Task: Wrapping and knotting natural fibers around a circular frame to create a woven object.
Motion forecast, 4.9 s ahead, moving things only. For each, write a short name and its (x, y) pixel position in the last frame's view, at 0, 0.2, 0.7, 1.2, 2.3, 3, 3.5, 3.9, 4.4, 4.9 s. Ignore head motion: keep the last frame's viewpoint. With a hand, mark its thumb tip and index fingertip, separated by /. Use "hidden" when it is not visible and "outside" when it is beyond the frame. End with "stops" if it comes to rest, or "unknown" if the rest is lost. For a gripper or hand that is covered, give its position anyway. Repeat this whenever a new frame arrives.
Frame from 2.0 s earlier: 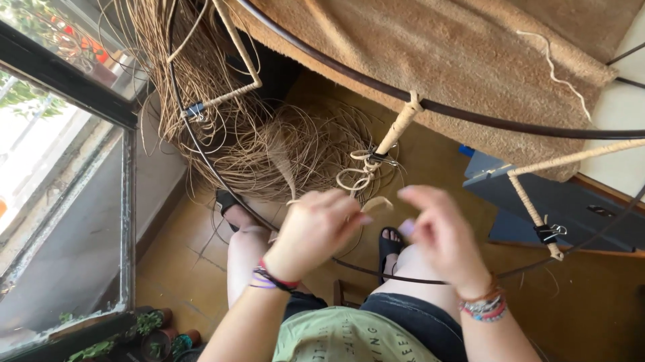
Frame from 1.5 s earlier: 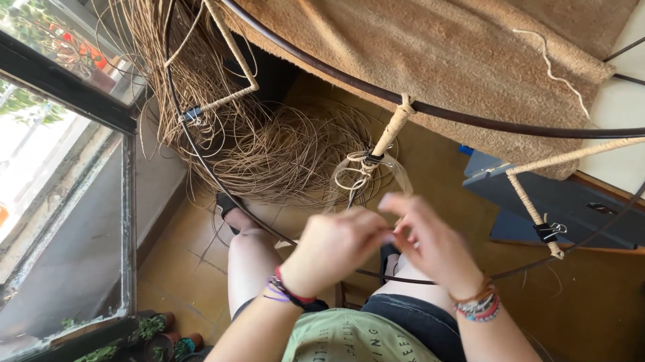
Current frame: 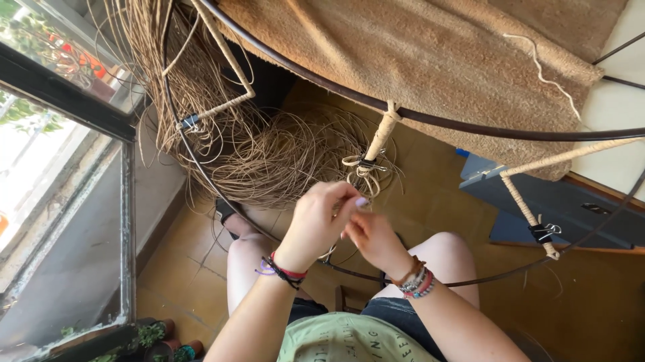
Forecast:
beige fiber strand: (365, 189) (353, 191) (361, 200) (371, 206) (359, 188) (365, 199) (359, 192) (365, 195) (362, 198) (369, 187)
left hand: (358, 203)/(358, 201) (339, 233)/(327, 228) (342, 216)/(342, 220) (350, 203)/(345, 204) (365, 213)/(356, 217) (320, 189)/(327, 183) (352, 225)/(351, 220) (336, 231)/(337, 232) (338, 209)/(333, 211) (351, 205)/(349, 205)
right hand: (343, 219)/(345, 235) (357, 205)/(350, 211) (379, 215)/(372, 212) (414, 204)/(406, 202) (395, 214)/(393, 201) (423, 198)/(423, 189) (377, 237)/(370, 211) (397, 219)/(403, 195) (426, 203)/(421, 185) (407, 212)/(410, 189)

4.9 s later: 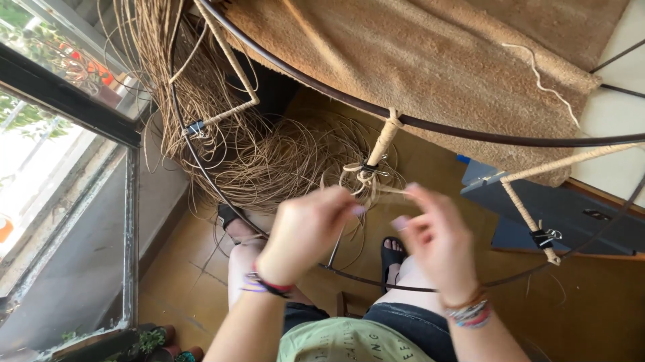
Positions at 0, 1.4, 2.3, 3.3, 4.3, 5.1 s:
beige fiber strand: (371, 191) (358, 202) (365, 196) (351, 203) (360, 201) (374, 213)
left hand: (354, 209)/(352, 208) (378, 225)/(371, 224) (370, 213)/(379, 206) (350, 231)/(346, 230) (318, 205)/(316, 204) (347, 215)/(343, 213)
right hand: (409, 216)/(412, 193) (389, 226)/(387, 205) (346, 243)/(362, 242) (363, 234)/(361, 225) (407, 224)/(420, 208) (409, 211)/(406, 209)

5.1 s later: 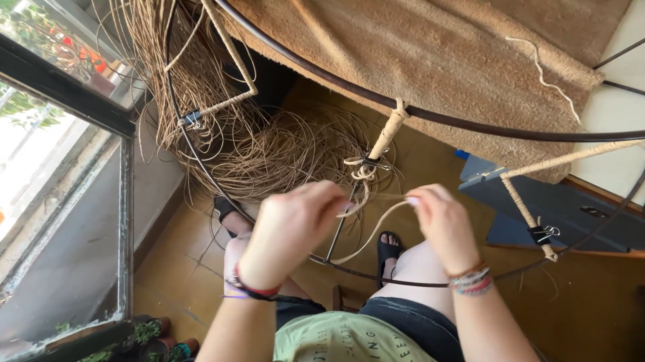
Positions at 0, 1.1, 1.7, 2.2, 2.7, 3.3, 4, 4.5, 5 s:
beige fiber strand: (375, 206) (375, 199) (356, 193) (361, 191) (372, 182) (344, 208) (380, 199) (363, 205) (363, 211)
left hand: (348, 208)/(344, 206) (386, 235)/(379, 227) (350, 179)/(346, 176) (360, 217)/(349, 229) (339, 216)/(332, 225) (400, 279)/(419, 252) (331, 205)/(317, 211) (330, 212)/(324, 166) (321, 175)/(332, 183)
right hand: (410, 205)/(407, 203) (399, 213)/(393, 204) (389, 216)/(385, 189) (367, 218)/(366, 214) (435, 200)/(414, 167) (371, 249)/(360, 217) (435, 197)/(426, 231) (407, 202)/(410, 214) (402, 237)/(413, 189)

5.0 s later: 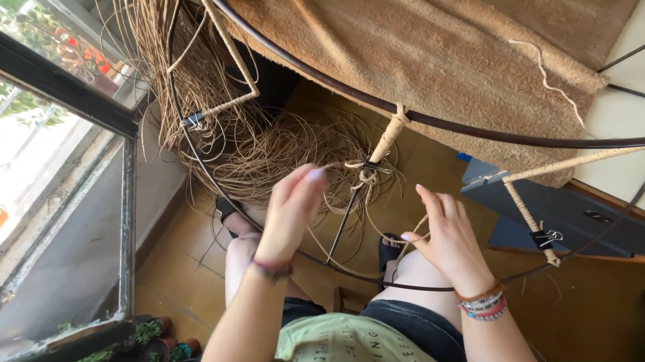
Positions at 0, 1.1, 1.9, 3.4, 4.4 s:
beige fiber strand: (367, 211) (368, 195) (387, 200) (353, 198) (374, 197)
left hand: (326, 175)/(336, 183) (396, 288)/(389, 305) (380, 258)/(387, 264) (378, 249)/(369, 250) (353, 198)/(344, 197)
right hand: (406, 238)/(418, 189) (400, 227)/(374, 220) (407, 226)/(373, 225) (359, 243)/(357, 204) (435, 185)/(424, 173)

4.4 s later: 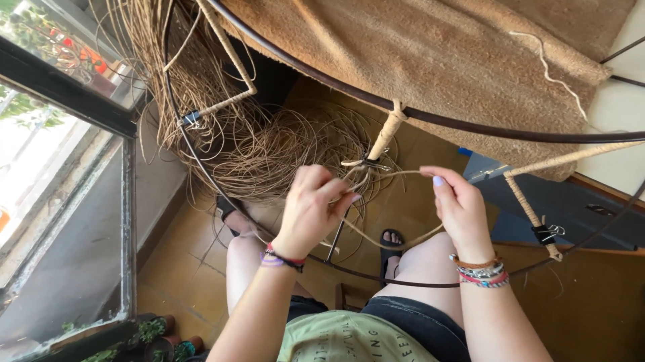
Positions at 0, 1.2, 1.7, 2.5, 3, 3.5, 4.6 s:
beige fiber strand: (375, 196) (384, 201) (355, 194) (363, 191) (360, 190) (365, 196) (368, 197)
left hand: (354, 197)/(345, 197) (369, 182)/(365, 184) (393, 254)/(387, 260) (339, 237)/(342, 257) (336, 212)/(355, 210) (390, 261)/(381, 268) (403, 285)/(410, 273)
right hand: (437, 183)/(426, 171) (402, 194)/(400, 213) (371, 224)/(363, 209) (413, 226)/(401, 222) (386, 273)/(383, 275) (383, 223)/(366, 218) (373, 248)/(369, 232)

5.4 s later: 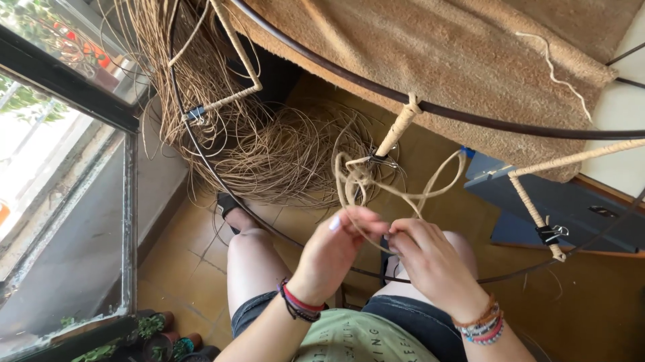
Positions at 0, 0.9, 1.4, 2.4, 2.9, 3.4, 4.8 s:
beige fiber strand: (375, 187) (355, 182) (372, 182) (380, 180) (361, 191) (370, 201) (362, 208)
left hand: (344, 218)/(375, 229) (342, 216)/(350, 237) (373, 237)/(385, 217) (340, 191)/(368, 203) (396, 264)/(398, 258) (366, 233)/(375, 221) (357, 162)/(358, 164)
right hand: (400, 250)/(395, 246) (408, 243)/(382, 227) (383, 247)/(388, 253) (363, 226)/(359, 227) (394, 232)/(384, 226) (383, 247)/(375, 244) (400, 158)/(405, 145)

